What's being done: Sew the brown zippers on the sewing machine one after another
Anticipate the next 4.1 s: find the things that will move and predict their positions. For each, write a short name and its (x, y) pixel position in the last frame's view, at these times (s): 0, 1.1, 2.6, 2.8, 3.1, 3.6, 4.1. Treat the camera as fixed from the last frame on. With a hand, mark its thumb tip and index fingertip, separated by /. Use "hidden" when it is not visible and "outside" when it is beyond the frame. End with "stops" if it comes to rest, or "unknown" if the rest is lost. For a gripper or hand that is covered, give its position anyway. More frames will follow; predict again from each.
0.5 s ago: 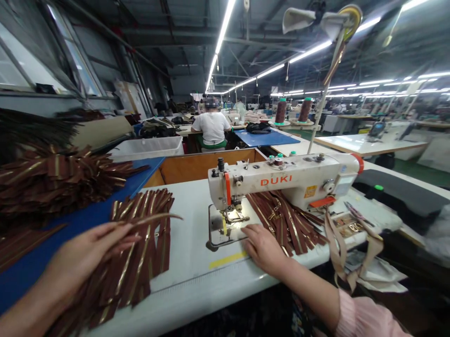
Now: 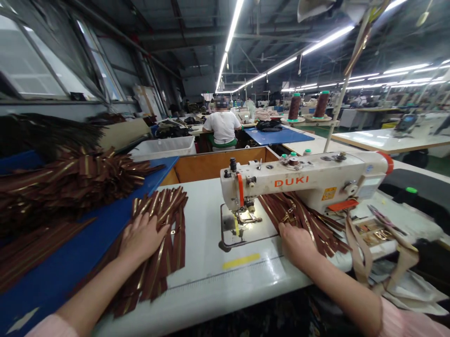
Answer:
brown zipper with gold teeth: (143, 239) (155, 233) stops
brown zipper with gold teeth: hidden (278, 246) hidden (219, 250) (229, 249) (233, 229) (235, 232)
left hand: (167, 223)/(160, 220) (293, 260)/(291, 262) unknown
right hand: (289, 236)/(283, 236) (282, 249)/(280, 247) unknown

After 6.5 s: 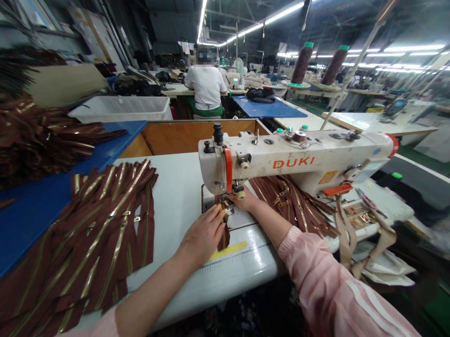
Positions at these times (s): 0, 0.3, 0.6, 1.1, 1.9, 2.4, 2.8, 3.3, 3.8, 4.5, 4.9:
left hand: (223, 224)/(227, 212) (224, 224)/(226, 212) (225, 224)/(226, 213) (225, 224)/(227, 212) (227, 240)/(229, 222) (227, 231)/(229, 216) (226, 222)/(230, 212) (226, 221)/(228, 211) (227, 231)/(227, 216) (226, 257)/(234, 245) (224, 259)/(232, 245)
right hand: (222, 195)/(219, 194) (221, 195)/(219, 195) (221, 195)/(219, 195) (222, 194)/(219, 192) (238, 227)/(231, 228) (240, 220)/(232, 221) (222, 194)/(220, 195) (222, 194)/(220, 193) (235, 204)/(232, 202) (237, 248)/(230, 246) (236, 251)/(228, 244)

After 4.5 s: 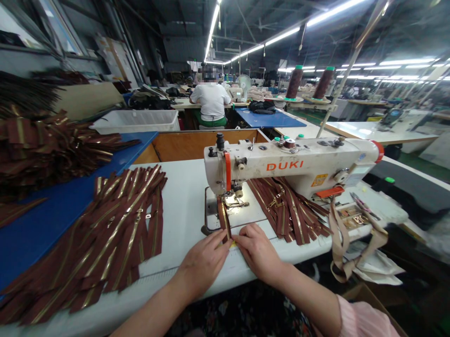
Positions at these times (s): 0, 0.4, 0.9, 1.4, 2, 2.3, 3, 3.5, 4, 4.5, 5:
brown zipper with gold teeth: (224, 215) (223, 214) (223, 214) (223, 215) (222, 213) (222, 212) (222, 205) (220, 201) (214, 202) (212, 193) (209, 188)
left hand: (225, 250)/(233, 241) (223, 252)/(232, 241) (226, 253)/(234, 240) (227, 254)/(234, 240) (227, 254)/(233, 240) (227, 249)/(233, 236) (227, 228)/(228, 215) (223, 219)/(226, 212) (212, 209)/(217, 202) (215, 202)/(223, 202) (222, 184)/(221, 184)
right hand: (236, 243)/(230, 242) (235, 247)/(228, 240) (238, 235)/(230, 236) (229, 225)/(229, 225) (228, 227)/(231, 229) (228, 222)/(231, 225) (227, 213)/(228, 215) (228, 213)/(229, 216) (229, 212)/(230, 216) stops

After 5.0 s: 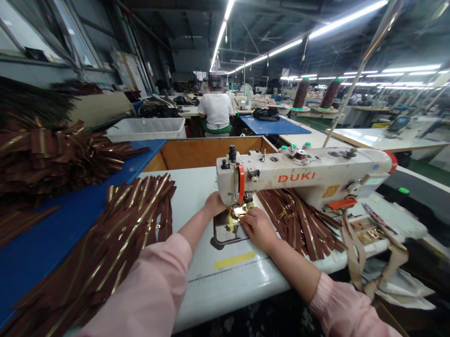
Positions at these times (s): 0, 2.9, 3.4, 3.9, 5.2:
brown zipper with gold teeth: (218, 197) (165, 291) (164, 276) (169, 272) (167, 273)
left hand: (231, 192)/(229, 192) (149, 285)/(149, 296) (221, 252)/(231, 244) (227, 240)/(234, 241) (225, 239)/(234, 240)
right hand: (242, 220)/(240, 224) (234, 238)/(239, 240) (228, 226)/(230, 231) (244, 234)/(237, 234) (240, 229)/(239, 231)

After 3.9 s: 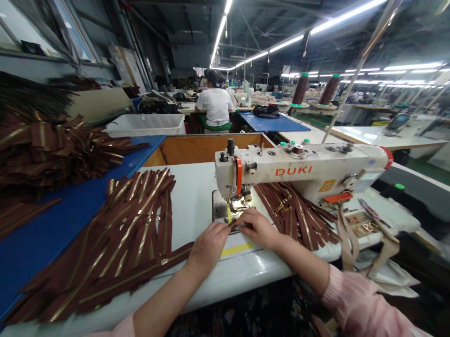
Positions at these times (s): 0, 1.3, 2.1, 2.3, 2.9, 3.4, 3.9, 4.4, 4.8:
brown zipper with gold teeth: (169, 261) (167, 262) (228, 272) (228, 275) (229, 272) (236, 272) stops
left hand: (226, 232)/(232, 233) (223, 231)/(232, 232) (231, 238)/(236, 242) (226, 240)/(235, 238) (226, 242)/(236, 236) (230, 231)/(235, 225) (230, 226)/(236, 220) (230, 221)/(236, 216) (232, 220)/(236, 219)
right hand: (242, 227)/(235, 227) (238, 223)/(237, 225) (233, 219)/(234, 222) (232, 219)/(233, 222) (235, 214)/(233, 217) (238, 229)/(236, 230) (235, 226)/(236, 228) (235, 223)/(236, 225) (235, 223)/(235, 224)

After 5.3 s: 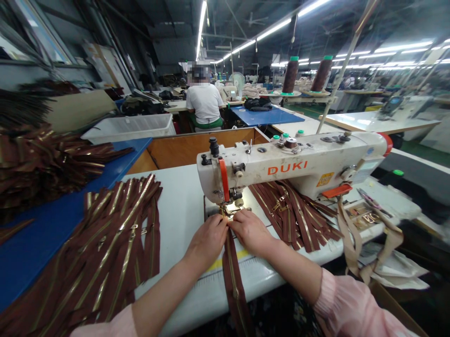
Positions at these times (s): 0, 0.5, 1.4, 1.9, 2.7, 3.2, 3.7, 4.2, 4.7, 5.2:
brown zipper with gold teeth: (233, 283) (234, 282) (241, 287) (239, 285) (238, 282) (238, 282) (238, 281) (237, 280) (237, 277) (233, 260)
left hand: (225, 226)/(229, 227) (228, 250)/(234, 238) (238, 272)/(249, 264) (236, 270)/(246, 268) (228, 252)/(238, 246) (227, 252)/(238, 246) (227, 252)/(237, 246) (225, 256)/(236, 248) (226, 254)/(235, 247) (225, 232)/(231, 226)
right hand: (230, 228)/(228, 228) (236, 239)/(233, 241) (240, 253)/(234, 257) (238, 257)/(235, 257) (240, 257)/(235, 254) (240, 257)/(237, 256) (239, 258)/(238, 257) (239, 258)/(236, 256) (238, 256)/(236, 254) (233, 235)/(233, 235)

